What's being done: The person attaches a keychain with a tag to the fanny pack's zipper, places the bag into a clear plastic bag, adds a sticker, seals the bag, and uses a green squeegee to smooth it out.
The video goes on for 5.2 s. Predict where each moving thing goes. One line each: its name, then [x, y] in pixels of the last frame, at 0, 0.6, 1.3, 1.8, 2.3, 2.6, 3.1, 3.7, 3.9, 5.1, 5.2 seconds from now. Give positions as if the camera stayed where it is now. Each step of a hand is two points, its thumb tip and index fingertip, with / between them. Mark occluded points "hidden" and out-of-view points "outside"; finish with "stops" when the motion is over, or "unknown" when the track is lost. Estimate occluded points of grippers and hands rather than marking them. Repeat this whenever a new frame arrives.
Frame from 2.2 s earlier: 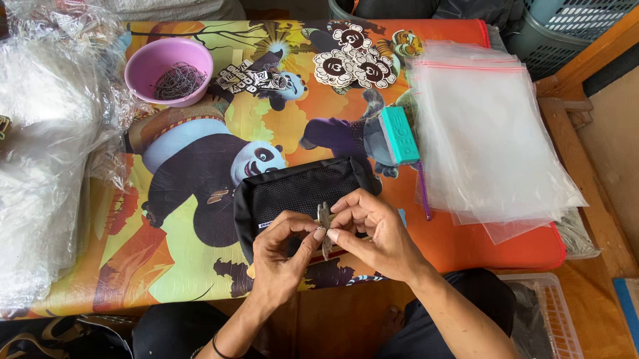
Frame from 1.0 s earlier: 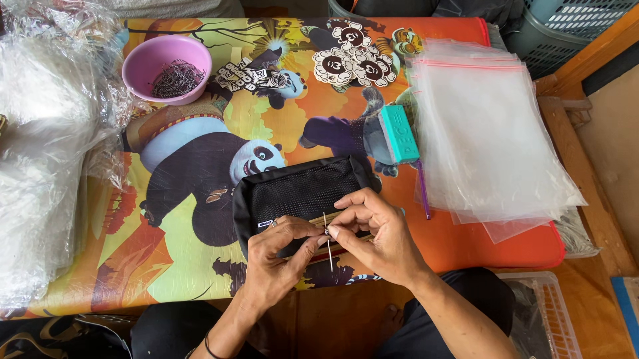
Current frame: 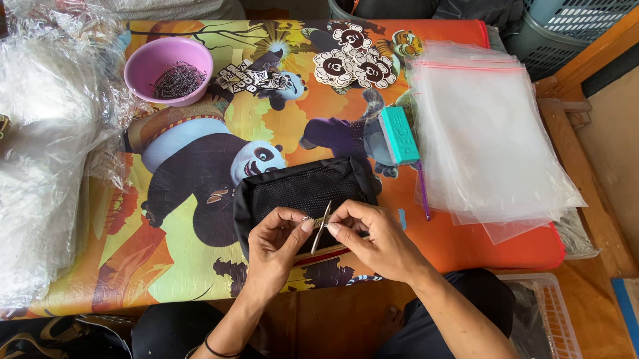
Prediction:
skull-shaped tag with ball chain: [321, 228] [325, 232] [327, 230] [328, 233] [322, 217] [322, 215] [325, 218] [324, 217] [326, 224] [316, 234] [324, 240]
left hand: [310, 224]/[308, 227] [319, 237]/[317, 236] [320, 241]/[322, 236] [319, 240]/[324, 236] [318, 236]/[323, 232] [320, 236]/[320, 233] [321, 237]/[321, 235] [318, 237]/[318, 231] [317, 237]/[317, 232] [344, 292]/[305, 200] [328, 292]/[314, 195]

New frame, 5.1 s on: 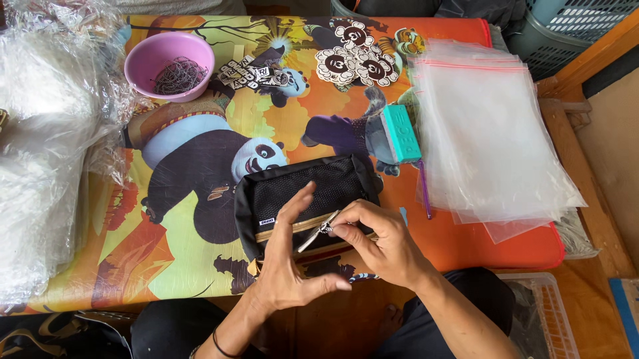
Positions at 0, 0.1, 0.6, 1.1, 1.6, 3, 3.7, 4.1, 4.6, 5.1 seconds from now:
skull-shaped tag with ball chain: [318, 231] [327, 237] [338, 260] [337, 257] [337, 256] [334, 271] [358, 231] [378, 239] [371, 244] [397, 234]
left hand: [346, 290]/[308, 198] [331, 290]/[317, 193] [326, 252]/[329, 229] [329, 250]/[330, 236] [331, 249]/[330, 238] [337, 241]/[337, 246] [342, 220]/[341, 225] [362, 216]/[360, 220] [368, 213]/[365, 218] [365, 201]/[366, 205]
right hand: [337, 228]/[337, 229] [339, 232]/[340, 235] [354, 223]/[349, 226] [350, 227]/[350, 228] [349, 217]/[351, 218] [340, 228]/[347, 235] [342, 249]/[346, 228] [367, 249]/[363, 231] [361, 226]/[361, 224] [393, 210]/[390, 207]

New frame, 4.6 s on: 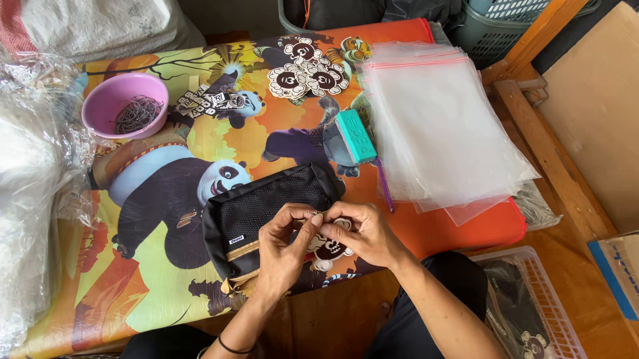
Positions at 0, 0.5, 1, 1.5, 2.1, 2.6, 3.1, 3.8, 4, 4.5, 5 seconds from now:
skull-shaped tag with ball chain: [329, 245] [355, 232] [372, 225] [367, 228] [358, 242] [360, 236] [365, 242] [354, 245] [353, 245] [350, 243] [365, 239]
left hand: [320, 217]/[319, 222] [317, 206]/[319, 209] [335, 210]/[328, 196] [321, 215]/[328, 212] [314, 218]/[320, 213] [318, 220]/[323, 219] [321, 227]/[324, 224] [322, 229]/[325, 225] [323, 228]/[326, 224] stops
right hand: [318, 230]/[319, 228] [348, 209]/[347, 208] [355, 201]/[355, 201] [350, 205]/[349, 205] [338, 222]/[337, 224] [341, 216]/[340, 217] [345, 223]/[345, 224] [332, 227]/[329, 227] [333, 227]/[332, 226] [331, 221]/[330, 218] [344, 222]/[342, 221]

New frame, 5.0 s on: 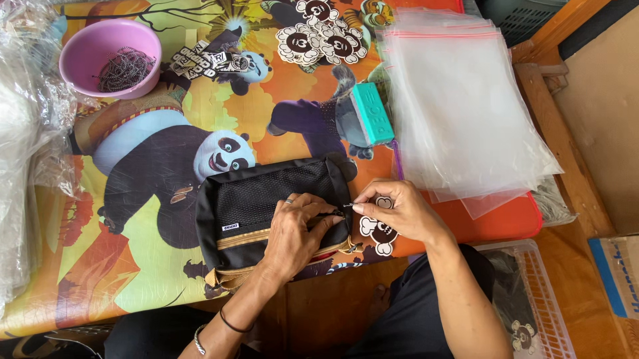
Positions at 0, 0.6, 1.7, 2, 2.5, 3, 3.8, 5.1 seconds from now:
right hand: [358, 209]/[355, 208] [354, 214]/[354, 215] [350, 211]/[351, 214] [349, 211]/[350, 214] [348, 212]/[347, 216] [347, 209]/[345, 213] [346, 208]/[345, 213] [343, 213]/[342, 215]

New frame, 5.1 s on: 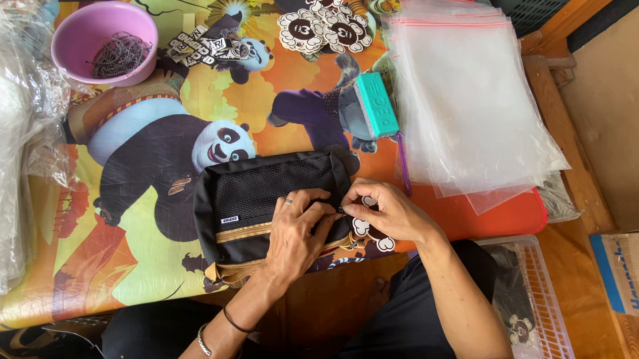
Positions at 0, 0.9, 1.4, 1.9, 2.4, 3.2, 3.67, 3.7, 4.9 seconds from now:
left hand: [336, 214]/[331, 215] [335, 213]/[335, 213] [332, 214]/[337, 211] [330, 213]/[332, 212] [328, 216]/[327, 217] [329, 221]/[332, 212] [331, 214]/[332, 212] [331, 214]/[332, 212] [321, 229]/[324, 205]
right hand: [345, 208]/[344, 210] [344, 208]/[343, 210] [344, 207]/[343, 211] [343, 207]/[342, 211] [344, 208]/[342, 209] [343, 209]/[341, 210] [342, 209]/[340, 211] [341, 209]/[339, 212] [332, 219]/[330, 215]

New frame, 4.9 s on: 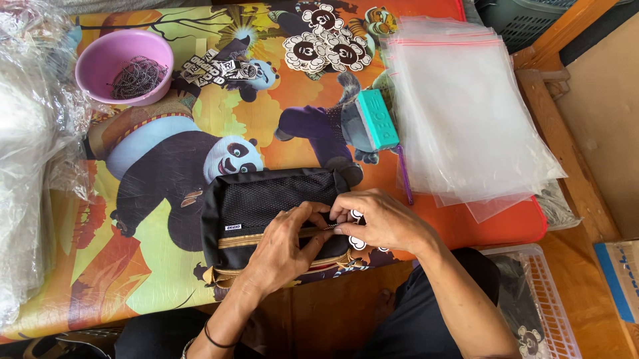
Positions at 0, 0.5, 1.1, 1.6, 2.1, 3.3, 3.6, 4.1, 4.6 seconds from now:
skull-shaped tag with ball chain: [366, 229] [367, 230] [371, 213] [364, 251] [353, 253] [349, 244] [348, 244] [347, 230] [344, 223]
left hand: [326, 236]/[329, 214] [329, 231]/[334, 224] [330, 232]/[330, 235] [328, 246]/[328, 248] [326, 240]/[327, 238] [329, 239]/[329, 233] [329, 235]/[333, 231] [316, 230]/[319, 232] [312, 244]/[323, 244]
right hand: [336, 227]/[335, 223] [336, 230]/[336, 216] [371, 216]/[364, 178] [339, 211]/[336, 203] [336, 241]/[330, 229] [332, 233]/[334, 233] [331, 234]/[335, 235] [337, 234]/[339, 235] [345, 237]/[341, 238]

